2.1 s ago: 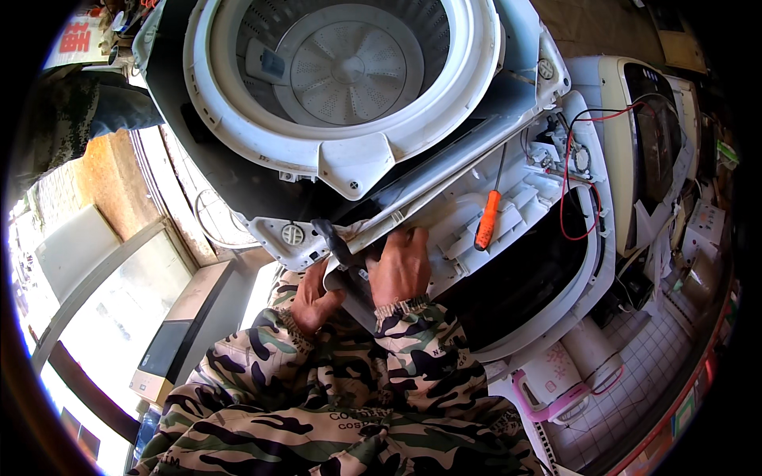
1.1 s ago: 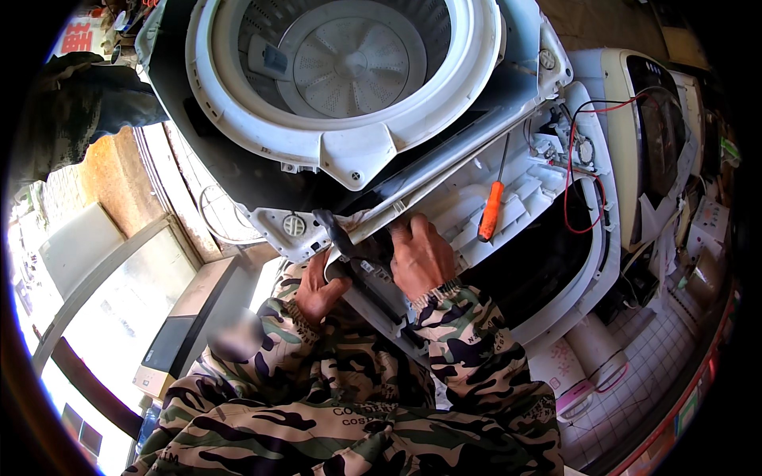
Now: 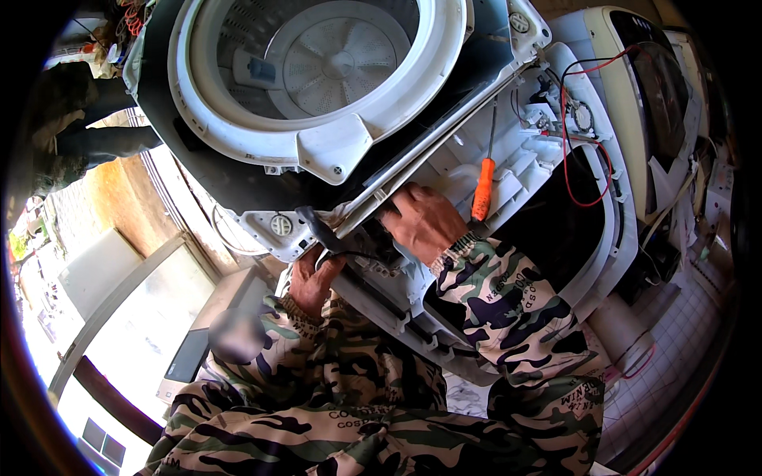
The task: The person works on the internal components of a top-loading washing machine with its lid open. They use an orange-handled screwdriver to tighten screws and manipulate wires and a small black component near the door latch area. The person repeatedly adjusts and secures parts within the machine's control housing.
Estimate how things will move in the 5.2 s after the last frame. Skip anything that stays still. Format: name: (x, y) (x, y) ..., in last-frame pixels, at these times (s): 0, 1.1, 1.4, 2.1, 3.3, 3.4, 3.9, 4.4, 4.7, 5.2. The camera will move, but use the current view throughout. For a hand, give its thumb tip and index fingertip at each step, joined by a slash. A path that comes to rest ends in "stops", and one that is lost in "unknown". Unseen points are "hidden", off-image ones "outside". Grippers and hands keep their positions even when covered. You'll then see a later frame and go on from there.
left hand: (338, 259)/(342, 240) (340, 257)/(340, 238) (340, 257)/(343, 237) (339, 260)/(341, 239) (327, 286)/(313, 260) stops
right hand: (397, 220)/(392, 212) (395, 217)/(398, 215) (396, 215)/(398, 212) (409, 230)/(396, 211) (404, 235)/(392, 216) (409, 234)/(393, 213) (391, 218)/(394, 218) (399, 221)/(394, 221) stops

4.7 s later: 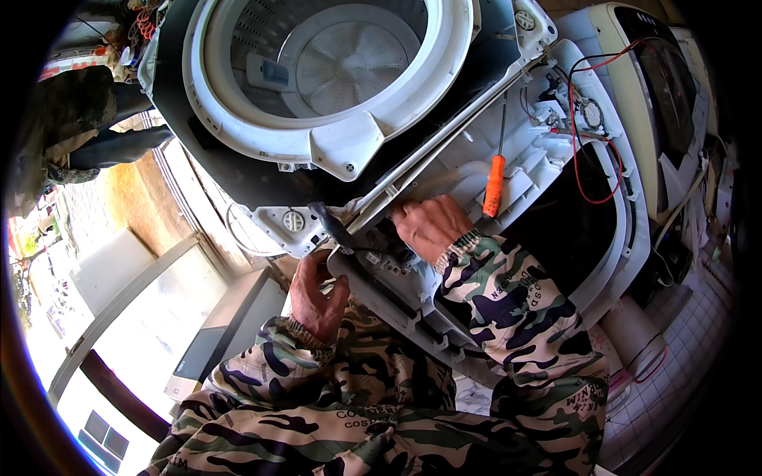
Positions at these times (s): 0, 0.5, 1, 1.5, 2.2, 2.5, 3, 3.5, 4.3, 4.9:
left hand: (342, 279)/(332, 256) (342, 281)/(329, 255) (340, 280)/(329, 255) (342, 285)/(331, 265) (354, 285)/(347, 265) (364, 285)/(357, 259) (391, 276)/(374, 240) (397, 274)/(375, 230) (400, 264)/(380, 226) (403, 268)/(378, 221)
right hand: (407, 219)/(406, 220) (411, 217)/(408, 218) (401, 217)/(406, 219) (407, 218)/(408, 218) (411, 218)/(413, 219) (416, 234)/(409, 216) (420, 242)/(409, 210) (418, 236)/(408, 208) (419, 237)/(410, 206) (427, 228)/(417, 200)

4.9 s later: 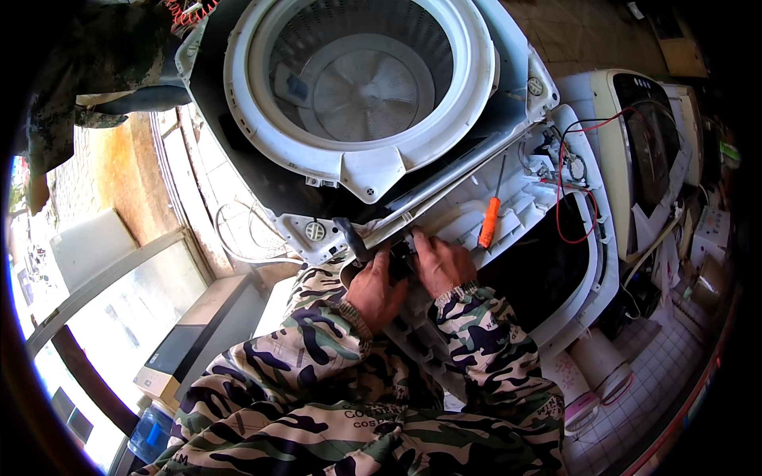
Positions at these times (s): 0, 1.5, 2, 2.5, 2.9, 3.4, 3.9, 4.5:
left hand: (402, 285)/(383, 241) (401, 277)/(379, 239) (398, 278)/(373, 237) (392, 271)/(371, 233) (386, 270)/(372, 233) (393, 284)/(385, 248) (397, 282)/(392, 242) (388, 281)/(376, 239)
right hand: (425, 252)/(419, 227) (408, 251)/(411, 232) (421, 272)/(428, 256) (412, 298)/(418, 282) (417, 271)/(420, 254) (413, 264)/(418, 247) (418, 258)/(418, 240) (406, 252)/(411, 240)

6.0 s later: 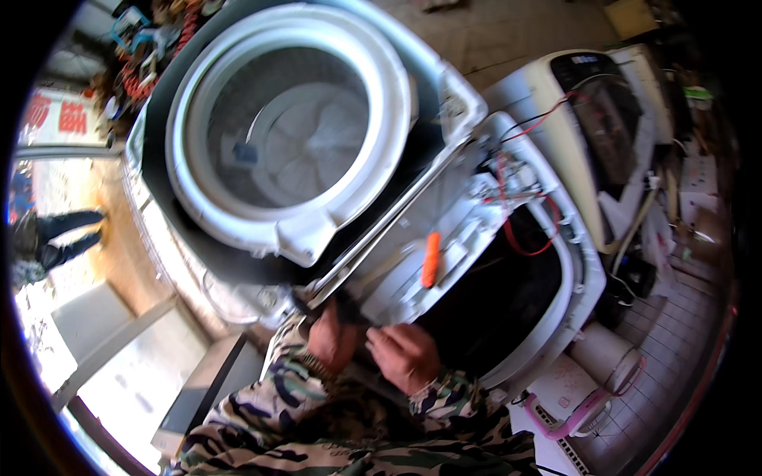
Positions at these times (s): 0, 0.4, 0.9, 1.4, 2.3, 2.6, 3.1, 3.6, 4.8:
left hand: (352, 327)/(332, 289) (349, 325)/(331, 288) (312, 325)/(311, 294) (314, 351)/(319, 331) (304, 390)/(306, 379) (303, 390)/(294, 387) (311, 382)/(303, 367) (334, 375)/(324, 363) (320, 379)/(324, 370)
right hand: (377, 343)/(375, 330) (455, 324)/(464, 314) (467, 355)/(476, 348) (479, 375)/(486, 372) (365, 418)/(375, 409) (363, 419)/(367, 414) (392, 406)/(397, 399) (523, 374)/(526, 374) (558, 315)/(556, 316)

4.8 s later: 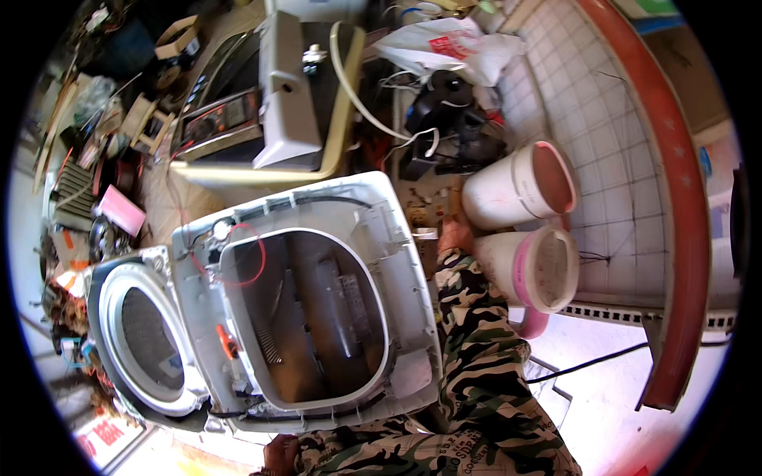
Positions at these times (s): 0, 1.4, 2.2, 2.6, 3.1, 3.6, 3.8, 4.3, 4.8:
orange-handled screwdriver: (223, 334) (223, 334) (223, 334) (225, 326) (239, 356) (293, 433) (295, 434) (304, 433) (296, 432)
small metal screw: hidden hidden (259, 446) (258, 439) (256, 431) (255, 423) (257, 423) (265, 423) (257, 420)
left hand: (297, 444)/(298, 436) (290, 418)/(299, 411) (255, 443)/(264, 440) (246, 440)/(253, 437) (246, 430)/(252, 425) (246, 423)/(253, 424) (249, 423)/(256, 423) (257, 422)/(263, 424) (259, 411)/(267, 414)
right hand: (448, 222)/(452, 222) (425, 294)/(425, 291) (263, 451)/(251, 443) (242, 352)/(233, 324) (259, 367)/(254, 354) (316, 433)/(308, 421) (317, 434)/(310, 422) (330, 436)/(318, 426) (321, 435)/(305, 420)

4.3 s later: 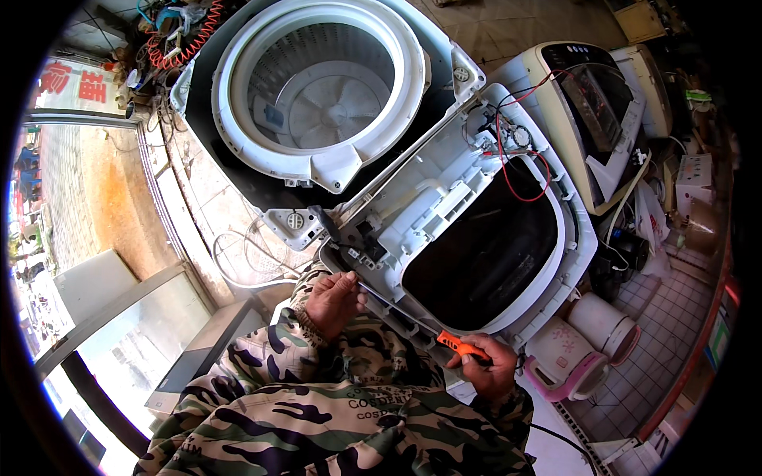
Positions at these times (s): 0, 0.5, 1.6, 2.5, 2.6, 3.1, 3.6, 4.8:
orange-handled screwdriver: (446, 339) (457, 337) (457, 296) (458, 285) (458, 284) (460, 281) (466, 280) (472, 277)
small metal screw: (357, 282) (372, 279) (408, 235) (414, 231) (414, 231) (416, 228) (421, 225) (431, 221)
left hand: (347, 273)/(354, 281) (365, 267)/(370, 277) (369, 247)/(352, 226) (361, 231)/(355, 207) (361, 231)/(355, 207) (362, 233)/(356, 212) (362, 235)/(350, 213) (366, 235)/(351, 223)
right hand: (464, 357)/(461, 341) (468, 352)/(474, 332) (454, 319)/(470, 306) (448, 312)/(467, 297) (448, 311)/(467, 297) (451, 309)/(470, 293) (456, 308)/(476, 290) (461, 307)/(482, 290)

